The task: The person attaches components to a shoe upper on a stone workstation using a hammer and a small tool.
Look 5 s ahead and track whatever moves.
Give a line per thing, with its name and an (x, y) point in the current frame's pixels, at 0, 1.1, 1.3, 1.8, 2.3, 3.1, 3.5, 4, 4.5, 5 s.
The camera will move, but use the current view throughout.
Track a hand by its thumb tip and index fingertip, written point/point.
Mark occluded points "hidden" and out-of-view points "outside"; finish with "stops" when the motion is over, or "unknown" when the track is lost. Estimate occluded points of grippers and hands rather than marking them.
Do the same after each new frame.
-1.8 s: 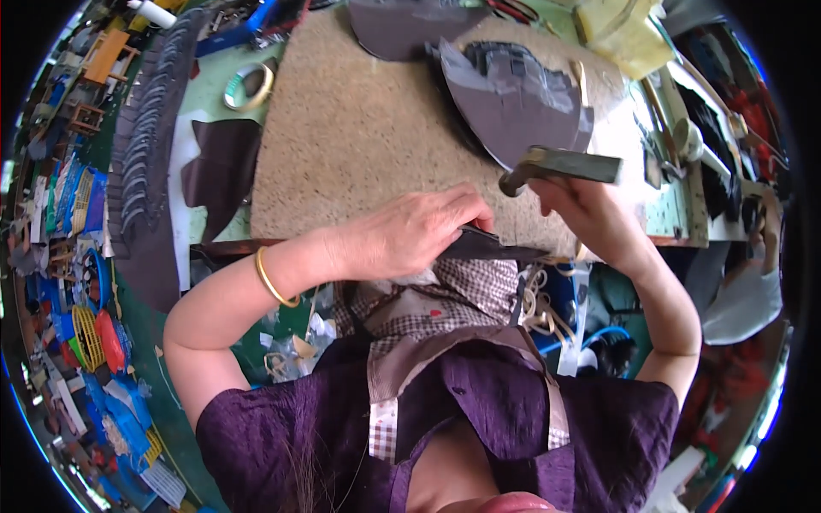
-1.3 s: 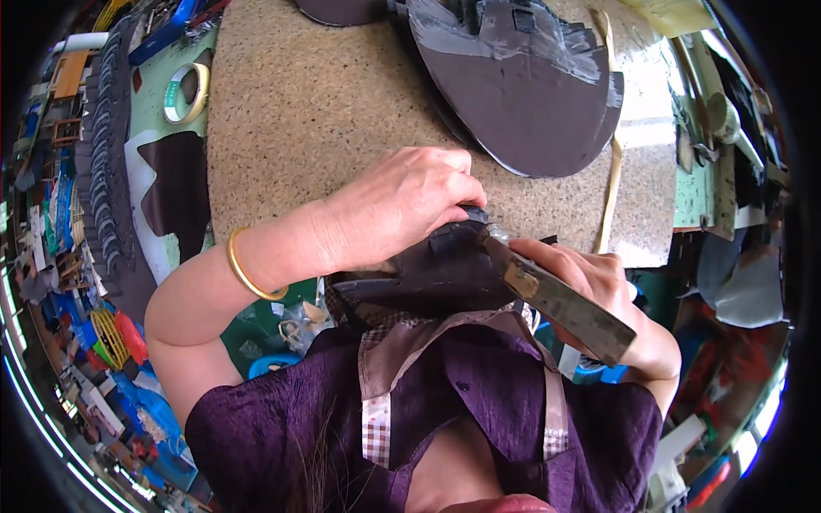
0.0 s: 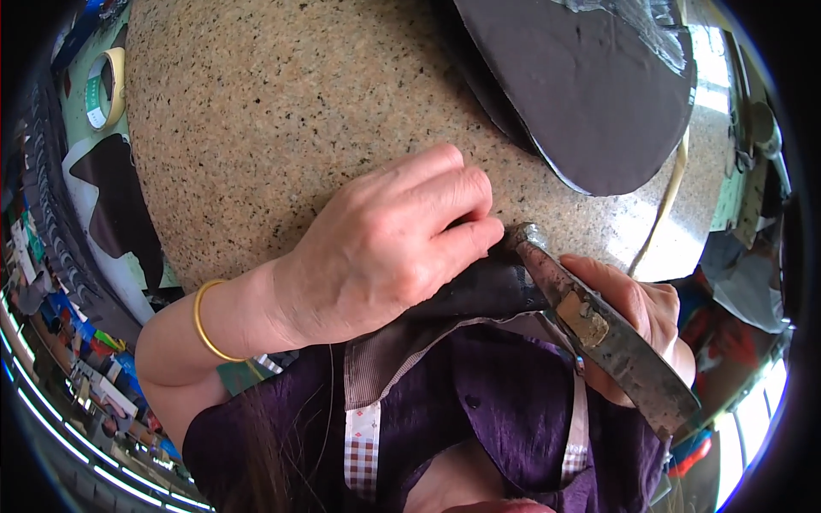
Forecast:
metal cobbler's hammer: (605, 333) (584, 313) (606, 320) (596, 314) (604, 311) (572, 323) (563, 328) (553, 322) (535, 324) (544, 314)
dark brown shoe upper: (481, 290) (512, 278) (499, 284) (491, 281) (523, 271) (519, 275) (524, 274) (533, 269) (517, 267) (531, 261)
left hand: (460, 252)/(486, 227) (449, 275)/(467, 249) (439, 273)/(457, 237) (431, 277)/(438, 245) (430, 291)/(442, 265) (428, 285)/(429, 271) (416, 292)/(418, 267) (417, 304)/(414, 276) (403, 303)/(397, 274) (410, 314)/(404, 283)
right hand: (557, 312)/(570, 248) (573, 293)/(553, 242) (582, 292)/(563, 241) (574, 296)/(549, 242) (566, 294)/(544, 247) (542, 321)/(517, 247) (534, 305)/(507, 261) (504, 305)/(488, 258) (494, 307)/(463, 262) (500, 302)/(469, 262)

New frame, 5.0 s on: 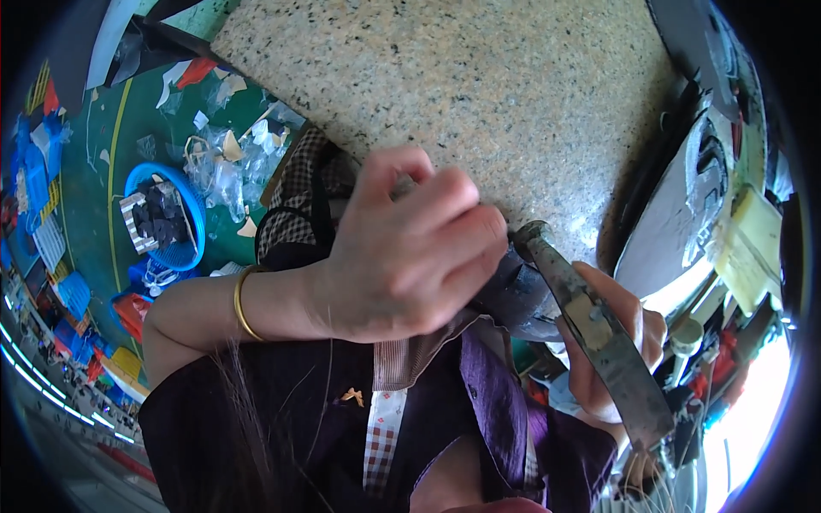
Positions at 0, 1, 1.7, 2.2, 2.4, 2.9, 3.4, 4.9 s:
metal cobbler's hammer: (595, 333) (591, 326) (609, 334) (569, 338) (612, 357) hidden hidden hidden
dark brown shoe upper: (517, 295) (520, 296) (526, 291) (509, 303) (524, 287) (674, 218) (667, 214) (667, 214)
dark brown shoe upper: hidden hidden hidden hidden hidden hidden (699, 26) outside
left hand: (453, 272)/(489, 243) (451, 271)/(478, 253) (465, 279)/(480, 267) (469, 304)/(483, 270) (462, 303)/(479, 278) (736, 147)/(733, 137) unknown
right hand: (550, 310)/(567, 270) (562, 300)/(573, 260) (543, 307)/(562, 262) (543, 315)/(550, 270) (571, 333)/(593, 286) (776, 309)/(781, 295) unknown

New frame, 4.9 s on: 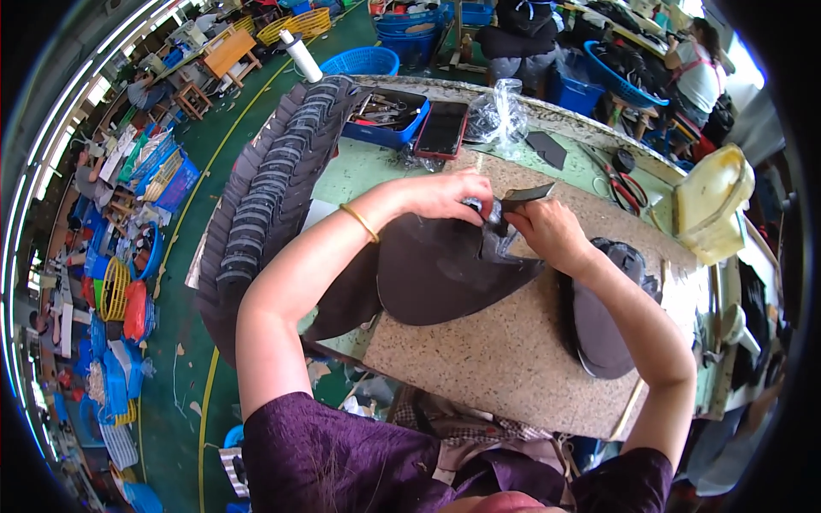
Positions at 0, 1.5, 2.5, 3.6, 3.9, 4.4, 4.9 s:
metal cobbler's hammer: (526, 196) (585, 437) (584, 422) (580, 413) (578, 405) (587, 412) (603, 412)
dark brown shoe upper: (449, 263) (527, 409) (537, 405) (536, 404) (534, 401) (535, 406) (551, 404)
left hand: (478, 224)/(482, 215) (531, 392)/(543, 383) (519, 397)/(535, 385) (512, 407)/(521, 394) (508, 411)/(519, 394) (518, 390)/(524, 379) (531, 395)/(539, 385)
right hand: (510, 216)/(517, 218) (562, 442)/(568, 408) (567, 425)/(569, 396) (567, 414)/(561, 384) (560, 413)/(557, 382) (573, 409)/(572, 382) (582, 415)/(576, 390)

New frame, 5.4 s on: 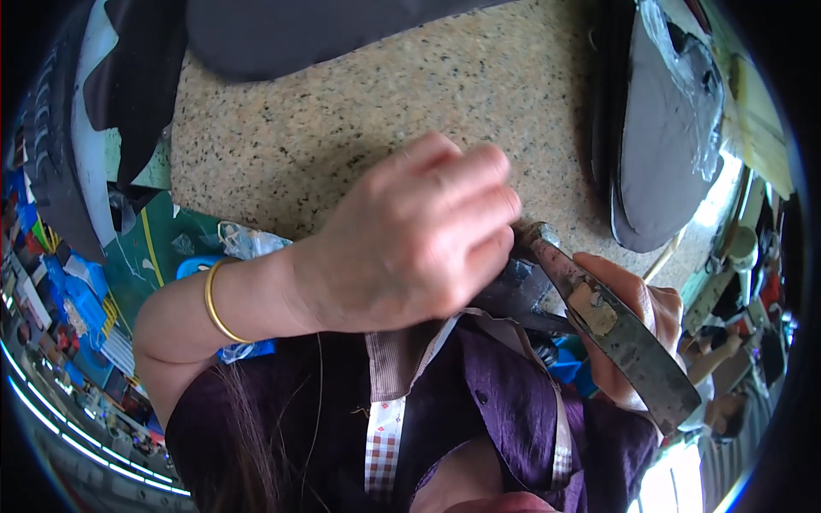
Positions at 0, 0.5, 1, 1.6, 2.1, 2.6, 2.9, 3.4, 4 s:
metal cobbler's hammer: (608, 326) (599, 305) (600, 314) (612, 303) (586, 317) (590, 326) hidden hidden hidden
dark brown shoe upper: (520, 292) (495, 279) (510, 284) (511, 273) (515, 290) (516, 283) (636, 294) (669, 145) (669, 145)
dark brown shoe upper: (295, 31) (295, 31) (295, 31) (295, 31) (295, 31) (295, 31) (295, 31) outside outside
left hand: (478, 249)/(492, 232) (460, 246)/(476, 222) (463, 264)/(476, 237) (459, 269)/(468, 245) (464, 271)/(466, 258) (466, 315)/(483, 267) (563, 309)/(622, 287) unknown
right hand: (562, 309)/(569, 260) (550, 298)/(564, 246) (549, 304)/(562, 255) (557, 296)/(567, 246) (561, 311)/(563, 259) (542, 312)/(532, 256) (763, 340)/(773, 288) unknown

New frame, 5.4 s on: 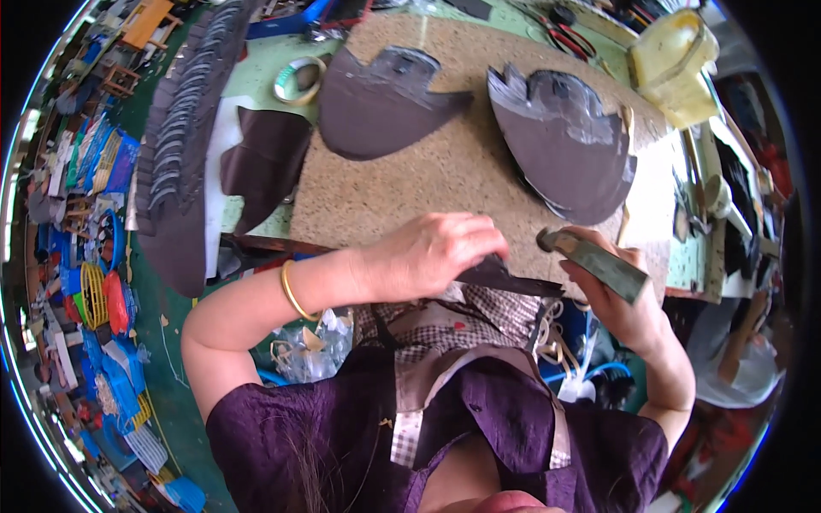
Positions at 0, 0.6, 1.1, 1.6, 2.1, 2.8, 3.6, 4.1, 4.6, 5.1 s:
metal cobbler's hammer: (593, 263) (561, 306) (576, 278) (563, 266) (560, 262) (555, 248) (553, 239) (533, 229) (520, 229) (518, 230)
dark brown shoe upper: (500, 276) (462, 292) (478, 303) (485, 303) (488, 299) (509, 297) (506, 292) (510, 282) stops
left hand: (484, 263)/(500, 254) (498, 238)/(511, 224) (482, 240)/(497, 230) (478, 238)/(494, 224) (472, 239)/(484, 222) (464, 248)/(476, 230) (459, 245)/(466, 226) (463, 245)/(462, 230) (447, 250)/(447, 235) (438, 261)/(442, 239)
right hand: (569, 271)/(566, 240) (541, 309)/(535, 259) (547, 286)/(549, 245) (534, 270)/(536, 229) (542, 266)/(534, 230) (532, 256)/(523, 223) (530, 245)/(516, 214) (514, 243)/(497, 215) (504, 240)/(485, 212) (494, 247)/(480, 217)

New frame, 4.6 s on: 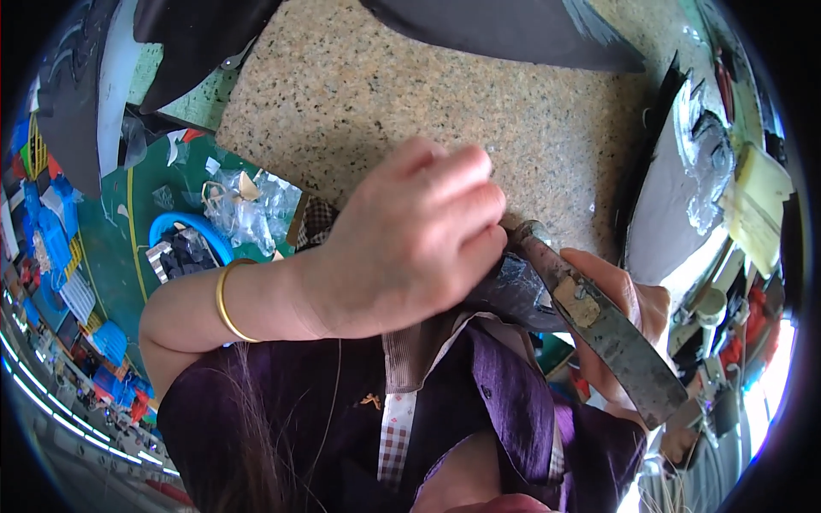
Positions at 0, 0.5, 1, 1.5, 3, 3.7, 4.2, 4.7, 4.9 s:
metal cobbler's hammer: (598, 323) (596, 322) (597, 320) (598, 316) (735, 363) (656, 368) (609, 439) (546, 374) (554, 380)
dark brown shoe upper: (516, 290) (511, 290) (510, 288) (516, 289) (587, 366) (682, 189) stops
dark brown shoe upper: (507, 28) (507, 28) (507, 28) (507, 28) (507, 28) outside (488, 311) (458, 260) (464, 270)
left hand: (479, 254)/(492, 236) (456, 262)/(480, 237) (452, 260)/(471, 229) (458, 269)/(474, 246) (569, 354)/(573, 352) outside (558, 320)/(586, 326) (555, 259)/(571, 255) (555, 266)/(571, 258)
right hand: (565, 301)/(571, 255) (548, 301)/(559, 254) (544, 303)/(553, 255) (553, 297)/(554, 258) (714, 367)/(722, 339) (636, 348)/(668, 324) (591, 416)/(628, 410) (532, 364)/(562, 330) (537, 366)/(565, 324)

